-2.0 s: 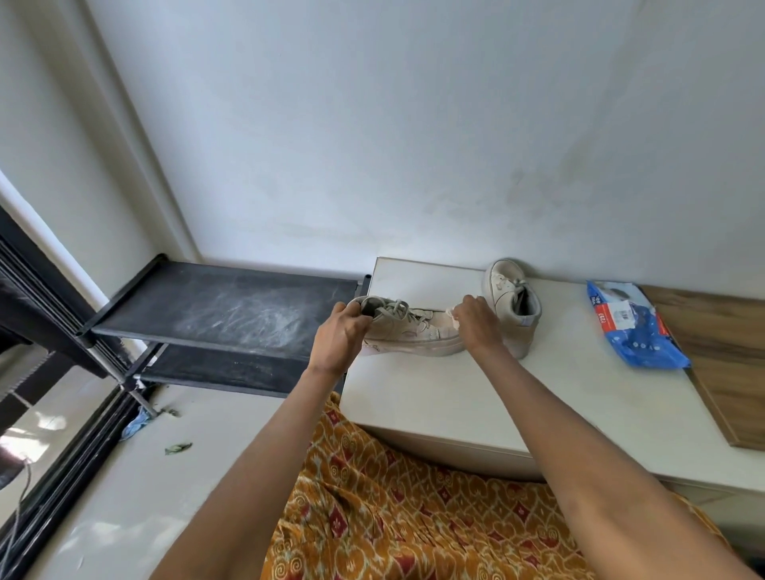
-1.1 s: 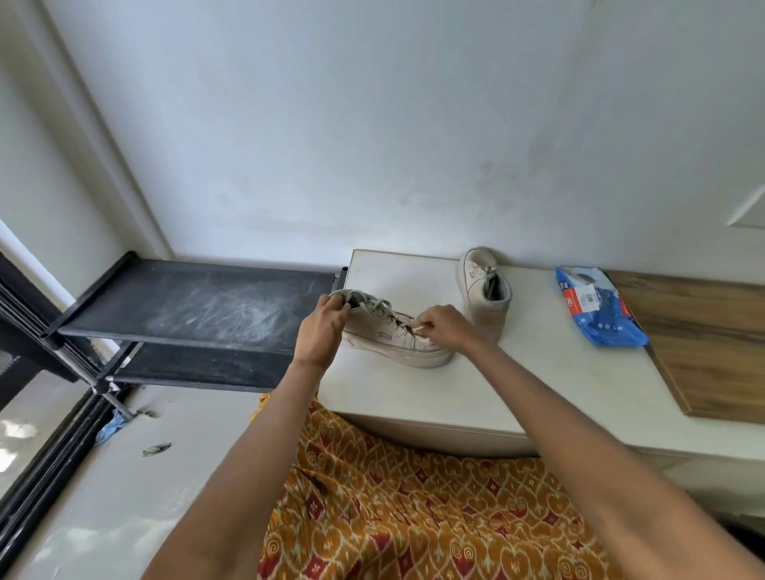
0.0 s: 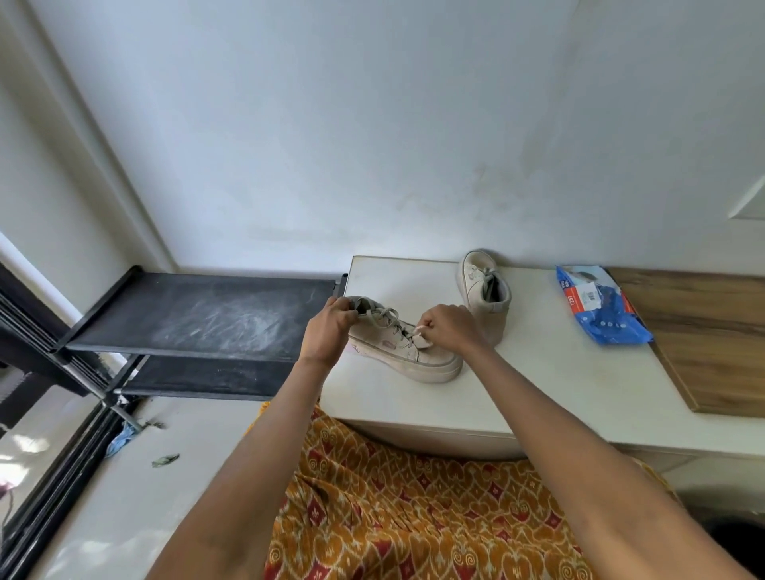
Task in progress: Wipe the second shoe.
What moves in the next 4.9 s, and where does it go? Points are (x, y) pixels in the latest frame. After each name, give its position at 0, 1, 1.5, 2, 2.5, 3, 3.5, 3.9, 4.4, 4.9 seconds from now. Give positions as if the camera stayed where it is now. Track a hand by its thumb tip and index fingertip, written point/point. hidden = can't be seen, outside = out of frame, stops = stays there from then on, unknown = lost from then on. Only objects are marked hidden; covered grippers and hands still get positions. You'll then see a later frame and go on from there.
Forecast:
crumpled white wet wipe: (421, 338) (433, 337) (423, 345) (414, 361) (407, 358) (431, 370) (417, 361) (417, 367) (425, 379) (428, 367)
left hand: (352, 325)/(356, 321) (371, 340)/(350, 313) (398, 343)/(388, 308) (399, 342)/(386, 305) (399, 354)/(384, 308) (402, 356)/(385, 307) (401, 355)/(383, 307) (401, 354)/(384, 307) (403, 356)/(385, 308) (403, 348)/(386, 309)
right hand: (420, 328)/(420, 332) (439, 326)/(440, 325) (431, 337)/(423, 340) (420, 353)/(409, 352) (408, 354)/(402, 352) (430, 363)/(430, 359) (413, 353)/(419, 349) (416, 375)/(418, 371) (425, 378)/(425, 375) (432, 367)/(429, 364)

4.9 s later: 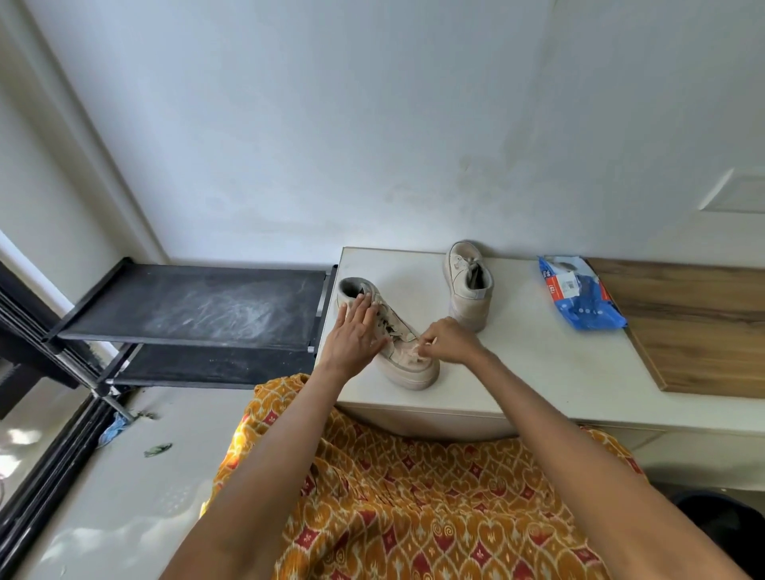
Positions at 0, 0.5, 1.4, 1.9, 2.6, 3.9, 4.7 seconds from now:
crumpled white wet wipe: (414, 352) (413, 353) (408, 376) (411, 357) (421, 348) (409, 297) (412, 360)
left hand: (390, 333)/(374, 296) (387, 339)/(373, 296) (379, 339)/(373, 297) (383, 341)/(390, 299) (404, 344)/(395, 295) (382, 346)/(381, 302) (380, 341)/(387, 302)
right hand: (417, 351)/(415, 349) (417, 347)/(420, 349) (417, 381)/(419, 379) (420, 360)/(421, 366) (441, 340)/(427, 340) (419, 307)/(413, 300) (428, 359)/(423, 364)

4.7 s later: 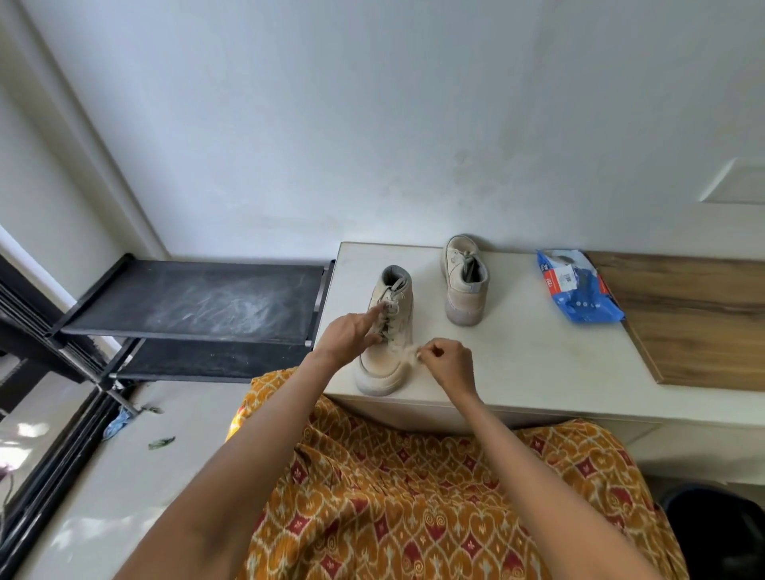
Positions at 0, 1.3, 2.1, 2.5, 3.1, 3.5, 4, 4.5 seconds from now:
beige lace-up sneaker: (387, 330) (386, 320) (385, 312) (389, 306) (393, 307) (388, 314) stops
crumpled white wet wipe: (408, 353) (403, 329) (411, 311) (375, 343) (401, 319) (416, 306) (392, 322) (422, 301)
left hand: (376, 334)/(382, 296) (389, 377)/(378, 302) (372, 364)/(373, 296) (358, 356)/(363, 287) (370, 355)/(359, 291) (353, 351)/(342, 290) (358, 349)/(340, 320) (377, 300)/(377, 277)
right hand: (423, 352)/(418, 357) (420, 338)/(413, 332) (425, 321)/(417, 312) (383, 352)/(377, 338) (404, 335)/(404, 328) (419, 319)/(415, 316) (386, 343)/(386, 338) (436, 302)/(434, 297)

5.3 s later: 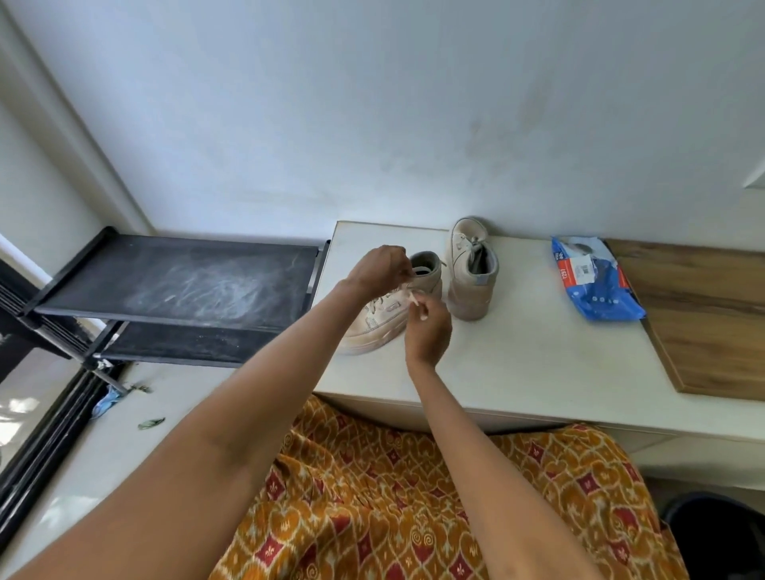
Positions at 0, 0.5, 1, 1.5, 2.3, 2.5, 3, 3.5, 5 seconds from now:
beige lace-up sneaker: (388, 307) (394, 306) (399, 304) (393, 307) (366, 315) (365, 316) (372, 320) (378, 311) (379, 304)
crumpled white wet wipe: (414, 299) (441, 292) (393, 327) (411, 309) (413, 316) (384, 331) (424, 299) (382, 325) (403, 285)
left hand: (408, 274)/(410, 272) (407, 287)/(406, 272) (407, 285)/(406, 272) (406, 278)/(405, 279) (385, 299)/(383, 293) (384, 297)/(384, 291) (393, 289)/(383, 288) (383, 274)/(378, 283) (372, 289)/(369, 272)
right hand: (414, 305)/(414, 295) (446, 298)/(446, 293) (396, 333)/(394, 331) (410, 318)/(409, 312) (408, 323)/(407, 322) (379, 337)/(378, 337) (422, 308)/(423, 299) (384, 338)/(376, 331) (424, 299)/(406, 286)

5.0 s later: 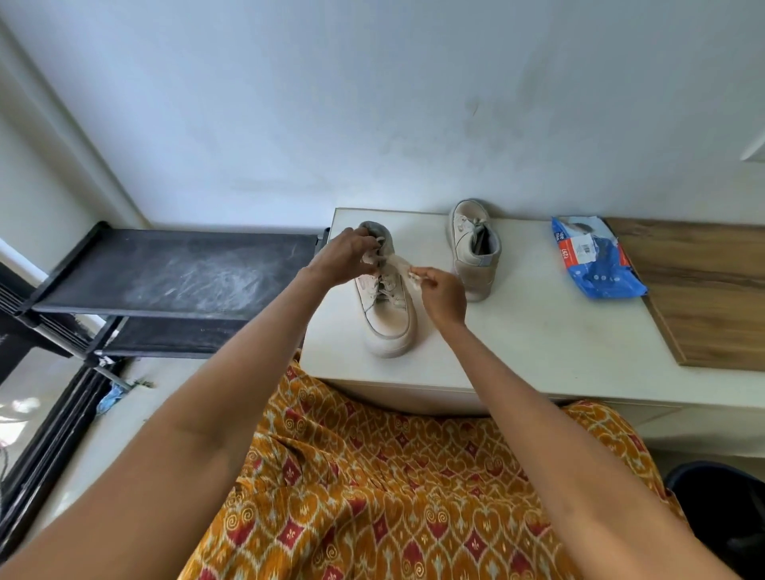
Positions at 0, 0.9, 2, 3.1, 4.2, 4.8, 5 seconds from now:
beige lace-up sneaker: (384, 291) (383, 293) (374, 282) (362, 280) (368, 267) (364, 278) (366, 278)
crumpled white wet wipe: (406, 270) (409, 312) (439, 279) (414, 268) (379, 280) (394, 275) (394, 305)
left hand: (376, 276)/(372, 258) (366, 275)/(366, 258) (334, 271)/(345, 267) (332, 300)/(339, 280) (353, 289)/(358, 284) (376, 307)/(379, 306) (373, 303)/(380, 297)
right hand: (429, 283)/(410, 271) (428, 322)/(417, 311) (434, 291)/(440, 276) (418, 276)/(418, 272) (381, 284)/(378, 272) (393, 281)/(392, 276) (398, 305)/(398, 298)

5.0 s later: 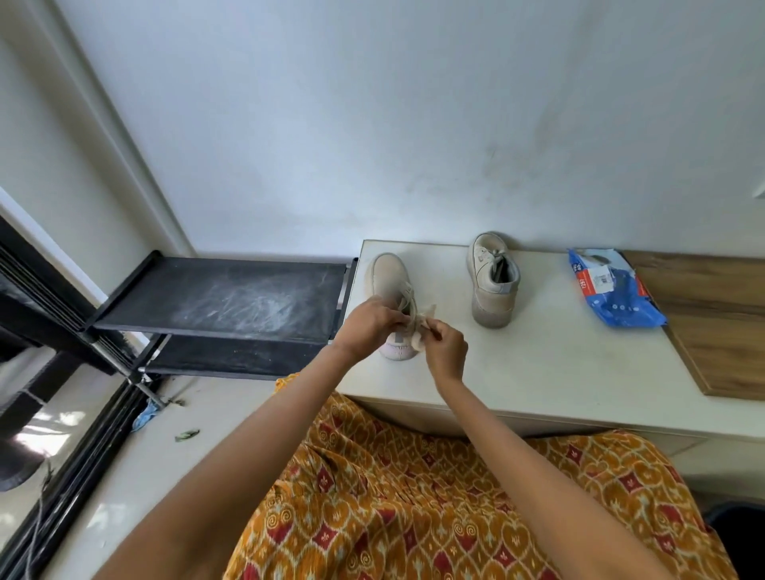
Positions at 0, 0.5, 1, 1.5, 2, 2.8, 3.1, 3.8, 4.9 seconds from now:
beige lace-up sneaker: (394, 301) (398, 305) (408, 307) (408, 310) (404, 311) (406, 303) (408, 302) (421, 289) (419, 290)
crumpled white wet wipe: (420, 328) (427, 345) (438, 350) (455, 327) (382, 339) (408, 329) (408, 340) (412, 283) (366, 257)
left hand: (400, 325)/(406, 319) (417, 323)/(423, 319) (428, 323)/(436, 319) (424, 318)/(431, 313) (376, 319)/(379, 323) (407, 330)/(408, 329) (400, 334)/(401, 335) (424, 289)/(425, 290) (370, 271)/(370, 267)
right hand: (423, 328)/(423, 321) (436, 340)/(433, 336) (450, 346)/(447, 338) (457, 320)/(456, 322) (425, 333)/(425, 317) (432, 325)/(427, 314) (434, 322)/(427, 312) (450, 306)/(453, 295) (456, 306)/(454, 297)

